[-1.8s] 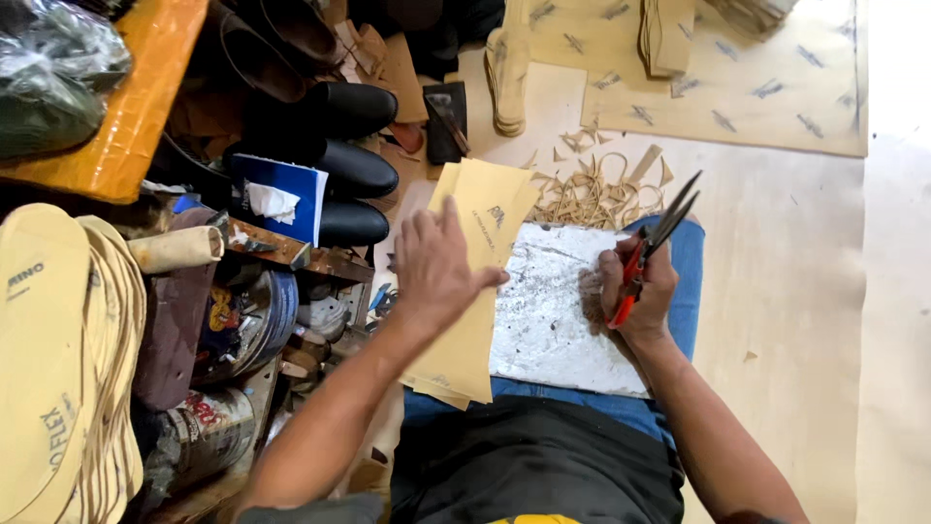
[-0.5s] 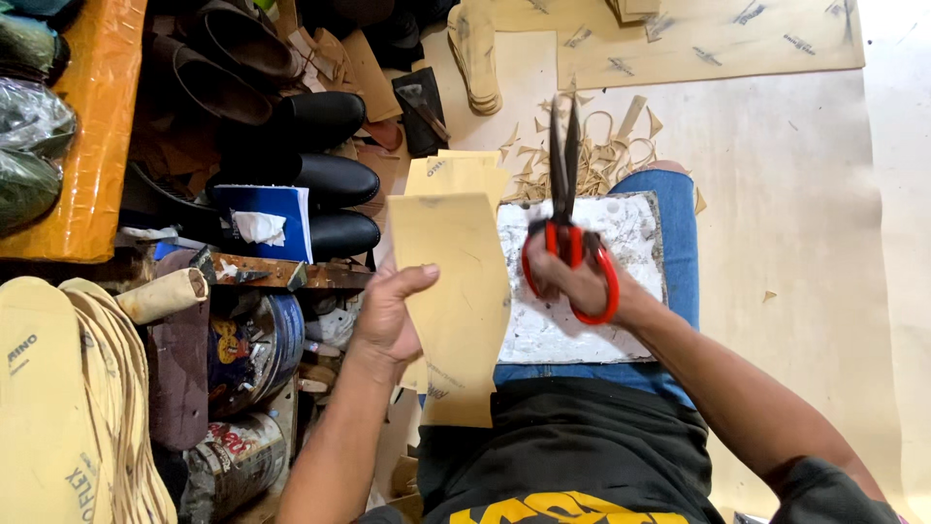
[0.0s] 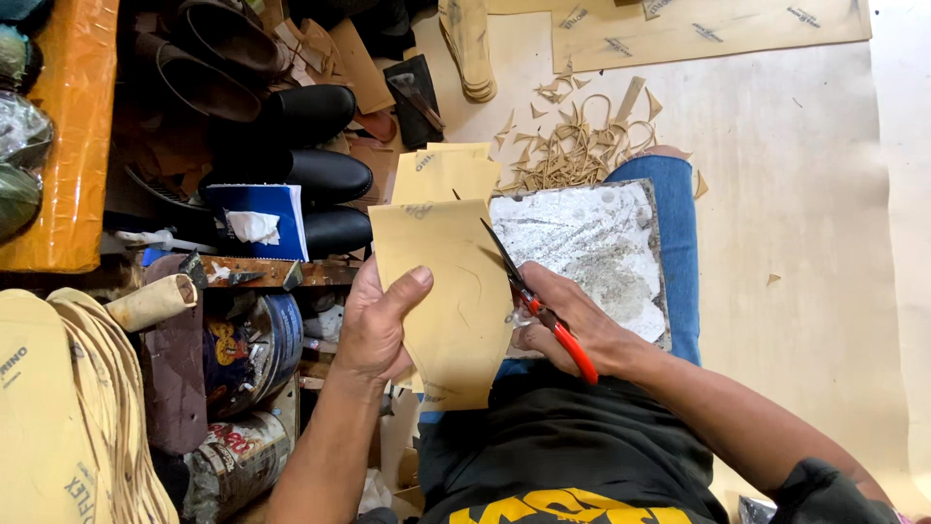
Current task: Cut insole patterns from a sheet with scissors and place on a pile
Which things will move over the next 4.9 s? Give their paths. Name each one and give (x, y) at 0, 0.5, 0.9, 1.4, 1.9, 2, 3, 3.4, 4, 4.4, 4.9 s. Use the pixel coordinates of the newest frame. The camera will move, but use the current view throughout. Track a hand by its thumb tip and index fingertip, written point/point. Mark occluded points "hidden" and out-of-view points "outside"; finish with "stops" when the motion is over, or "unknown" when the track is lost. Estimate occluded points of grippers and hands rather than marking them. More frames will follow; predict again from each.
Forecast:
red-handled scissors: (527, 295) (533, 290) (566, 295) (576, 259) (522, 268) (520, 266) (543, 280) (589, 240) (555, 274) (528, 271) (571, 290)
tan insole sheet: (445, 298) (464, 305) (463, 308) (397, 157) (413, 210) (421, 214) (423, 222) (460, 237) (463, 302) (480, 300) (464, 312)
left hand: (423, 269)/(426, 239) (449, 285)/(454, 266) (452, 290)/(461, 255) (425, 266)/(384, 200) (465, 230)/(432, 192) (468, 226)/(440, 192) (471, 266)/(445, 218) (499, 297)/(482, 240) (459, 249)/(466, 226) (480, 255)/(484, 244) (472, 283)/(477, 282)
right hand: (524, 330)/(518, 303) (537, 326)/(534, 320) (560, 307)/(575, 322) (558, 284)/(565, 306) (501, 295)/(498, 271) (497, 290)/(496, 269) (534, 305)/(542, 315) (542, 270)/(541, 268) (531, 300)/(532, 312) (520, 296)/(519, 288) (566, 309)/(585, 322)

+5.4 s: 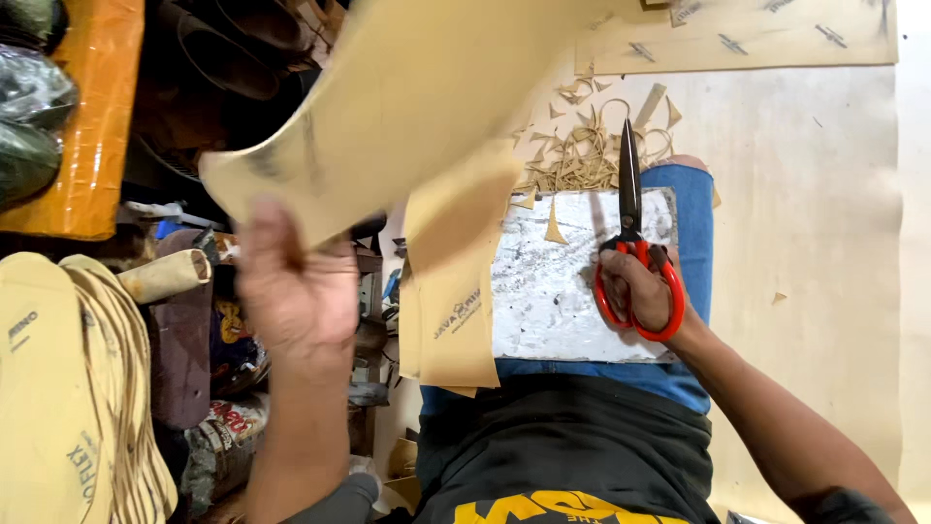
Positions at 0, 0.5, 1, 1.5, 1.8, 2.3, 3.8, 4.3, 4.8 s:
red-handled scissors: (631, 245) (571, 284) (550, 273) (570, 294) (595, 261) (681, 209) (561, 329) (529, 283) (525, 276)
tan insole sheet: (407, 116) (458, 222) (460, 225) (462, 213) (472, 229) (494, 267) (493, 293) (501, 301) (501, 302)
left hand: (292, 210)/(266, 183) (481, 240)/(455, 202) (498, 243)/(451, 197) (510, 255)/(488, 204) (509, 306)/(506, 259) (388, 285)/(399, 252) (495, 299)/(473, 250) (496, 288)/(481, 250) (500, 292)/(480, 256)
right hand: (601, 253)/(616, 293) (540, 312)/(534, 292) (533, 298)/(532, 294) (562, 314)/(572, 326) (578, 266)/(567, 289) (588, 258)/(600, 212) (545, 345)/(553, 354) (528, 330)/(526, 340) (535, 320)/(548, 343)

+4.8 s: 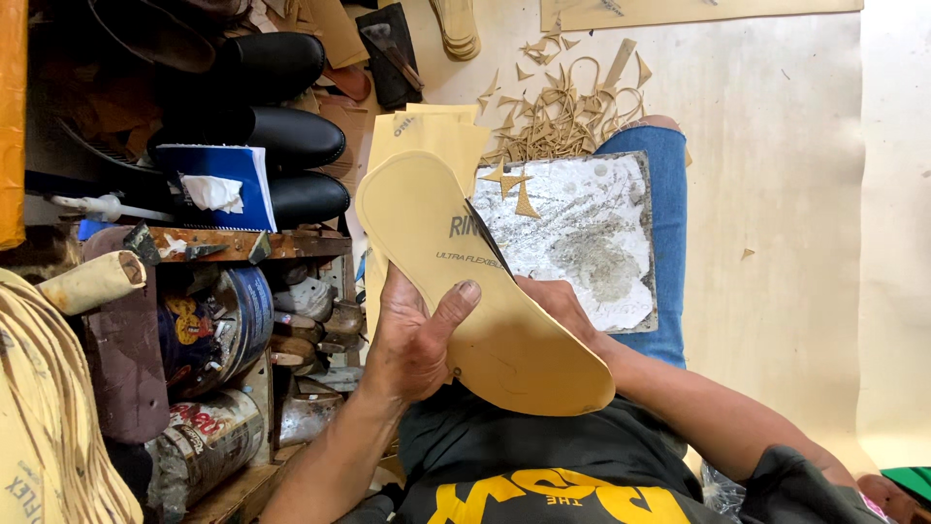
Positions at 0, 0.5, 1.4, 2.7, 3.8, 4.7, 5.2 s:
red-handled scissors: (498, 256) (496, 254) (516, 267) (622, 284) (522, 245) (529, 248) (532, 271)
tan insole sheet: (473, 288) (487, 302) (480, 285) (503, 323) (405, 207) (424, 212) (408, 217)
left hand: (470, 277)/(446, 240) (458, 249)/(452, 233) (458, 225)/(455, 230) (497, 317)/(521, 290) (463, 235)/(431, 194) (457, 229)/(446, 193) (448, 239)/(443, 192)
right hand: (510, 302)/(525, 324) (504, 301)/(524, 308) (507, 286)/(520, 295) (620, 302)/(639, 311) (501, 257)/(510, 272) (516, 265)/(508, 271) (523, 300)/(535, 308)

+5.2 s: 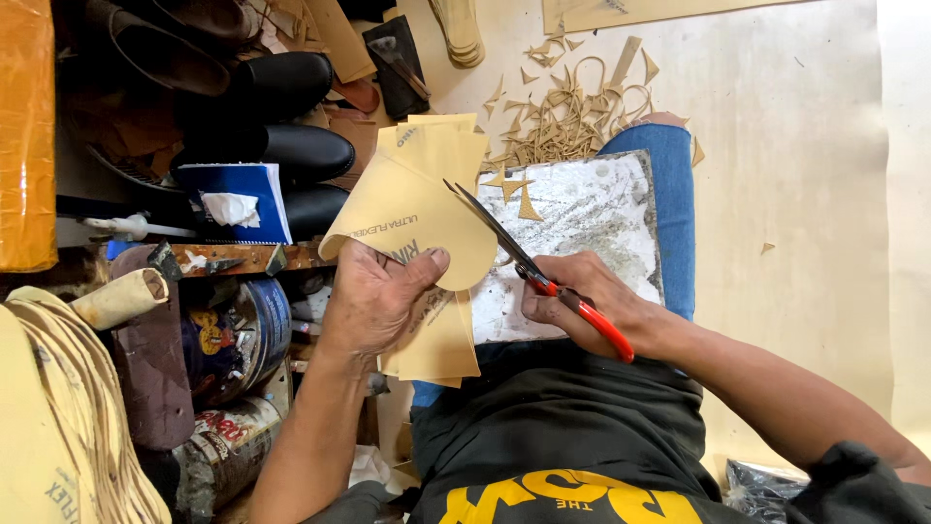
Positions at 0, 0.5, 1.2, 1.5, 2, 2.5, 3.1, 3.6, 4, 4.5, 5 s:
red-handled scissors: (532, 274) (542, 288) (534, 293) (535, 294) (534, 288) (539, 291) (533, 280) (594, 225) (598, 221) (594, 211) (590, 225)
tan insole sheet: (407, 226) (410, 225) (402, 219) (405, 219) (412, 226) (426, 240) (442, 261) (402, 258) (124, 356) outside (27, 407)
left hand: (446, 245)/(440, 200) (447, 261)/(442, 212) (459, 276)/(451, 229) (458, 280)/(449, 231) (468, 266)/(448, 213) (483, 283)/(458, 223) (493, 304)/(483, 252) (382, 284)/(396, 253) (25, 438)/(13, 388) outside outside/(27, 457)
right hand: (524, 303)/(537, 310) (532, 311)/(552, 319) (516, 317)/(536, 312) (520, 319)/(542, 320) (522, 297)/(529, 302) (518, 303)/(527, 306) (526, 297)/(535, 301) (559, 238)/(568, 257) (568, 234)/(579, 265) (566, 229)/(577, 256) (558, 240)/(573, 270)

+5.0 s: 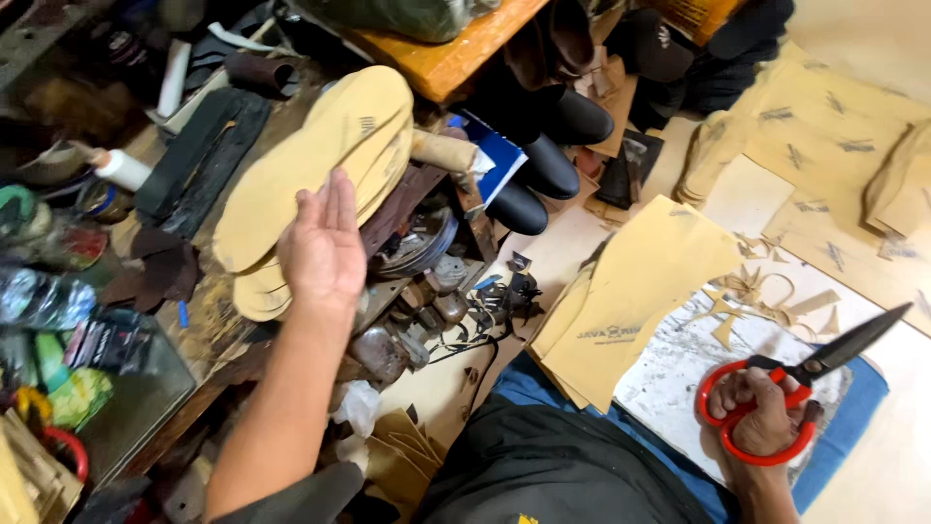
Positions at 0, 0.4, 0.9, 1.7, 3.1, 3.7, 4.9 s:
red-handled scissors: (793, 377) (779, 369) (838, 255) (748, 333) (746, 367) (815, 424) (747, 362)
tan insole sheet: (640, 298) (640, 298) (643, 298) (635, 283) (685, 335) (700, 354) (697, 265)
left hand: (301, 192)/(326, 185) (518, 279)/(526, 259) (638, 319)/(623, 252) (647, 271)/(661, 226) (727, 292)/(751, 259) (754, 322)/(755, 319) (739, 305)/(734, 256)
right hand: (748, 367)/(744, 398) (716, 363)/(726, 376) (787, 267)/(784, 258) (712, 326)/(701, 332) (731, 394)/(727, 372) (810, 434)/(812, 458) (720, 361)/(718, 360)

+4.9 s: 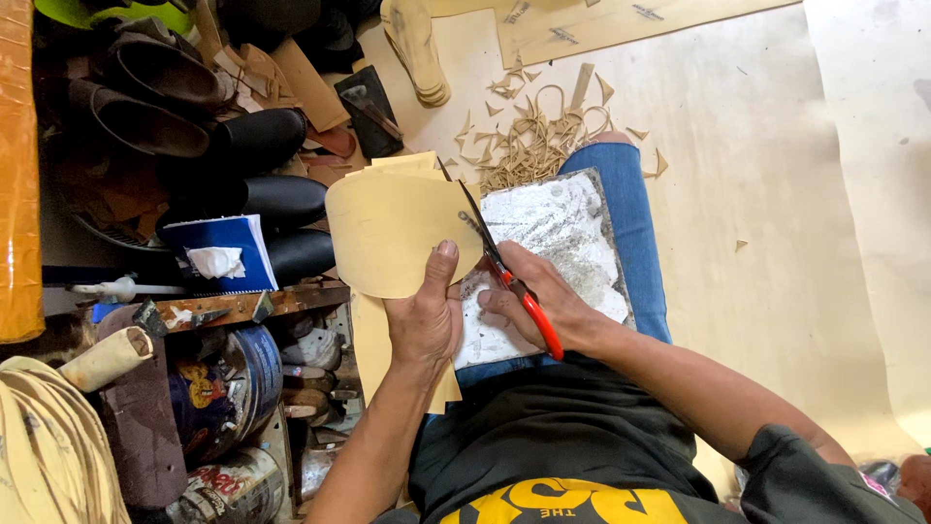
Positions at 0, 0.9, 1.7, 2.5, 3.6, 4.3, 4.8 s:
red-handled scissors: (502, 269) (538, 263) (488, 283) (527, 289) (496, 276) (520, 289) (550, 233)
tan insole sheet: (400, 233) (421, 256) (432, 309) (441, 314) (395, 244) (394, 252) (436, 272)
left hand: (444, 246)/(406, 209) (474, 316)/(457, 259) (418, 264)/(418, 242) (440, 274)/(445, 265) (434, 245)/(385, 209) (441, 273)/(404, 220) (474, 352)/(474, 290)
right hand: (479, 295)/(488, 283) (517, 284)/(529, 301) (478, 308)/(473, 286) (528, 315)/(542, 334) (483, 314)/(481, 286) (520, 320)/(525, 330) (551, 240)/(511, 258)

